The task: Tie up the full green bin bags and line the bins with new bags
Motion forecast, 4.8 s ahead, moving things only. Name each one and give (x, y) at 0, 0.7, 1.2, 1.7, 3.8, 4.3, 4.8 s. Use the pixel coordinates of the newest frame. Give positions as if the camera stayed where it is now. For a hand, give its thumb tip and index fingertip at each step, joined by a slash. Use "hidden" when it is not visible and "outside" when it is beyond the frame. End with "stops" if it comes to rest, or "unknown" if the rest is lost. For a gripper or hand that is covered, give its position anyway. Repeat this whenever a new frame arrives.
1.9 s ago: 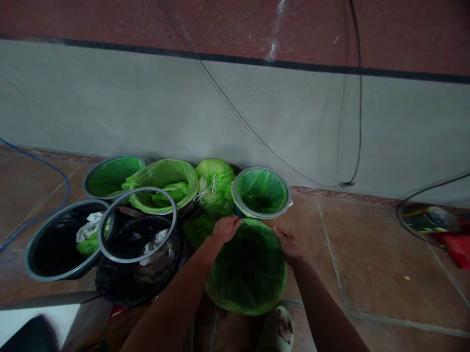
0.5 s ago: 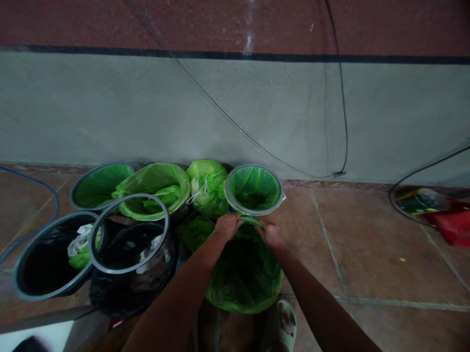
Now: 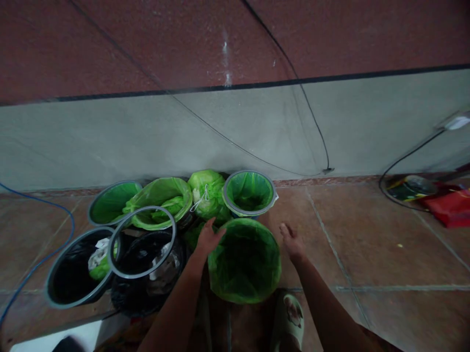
left hand: (223, 230)/(216, 220) (216, 242)/(216, 237) (214, 247)/(201, 238) (214, 272)/(217, 270) (206, 238)/(205, 234) (255, 301)/(259, 299) (242, 299)/(245, 298)
right hand: (279, 225)/(278, 224) (271, 245)/(270, 237) (272, 245)/(283, 231) (233, 283)/(231, 275) (291, 283)/(288, 283) (281, 273)/(279, 276) (280, 270)/(279, 274)

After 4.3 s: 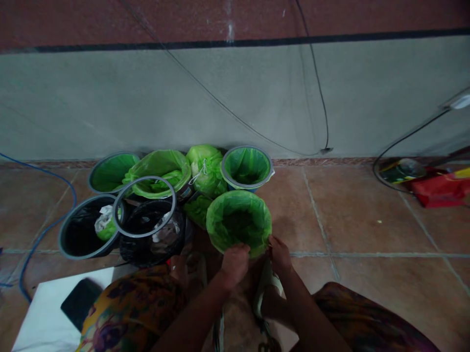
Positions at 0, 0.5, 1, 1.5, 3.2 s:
left hand: (246, 258)/(249, 257) (234, 256)/(237, 256) (255, 250)/(259, 248) (259, 252)/(256, 248) (255, 254)/(257, 253)
right hand: (269, 236)/(268, 240) (269, 233)/(268, 238) (270, 232)/(270, 231) (264, 233)/(264, 230) (259, 208)/(261, 206)

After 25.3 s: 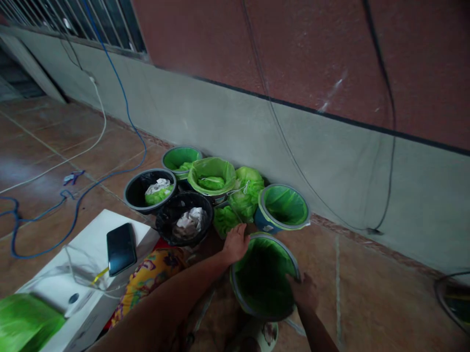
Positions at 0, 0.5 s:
left hand: (249, 235)/(247, 225) (265, 243)/(268, 239)

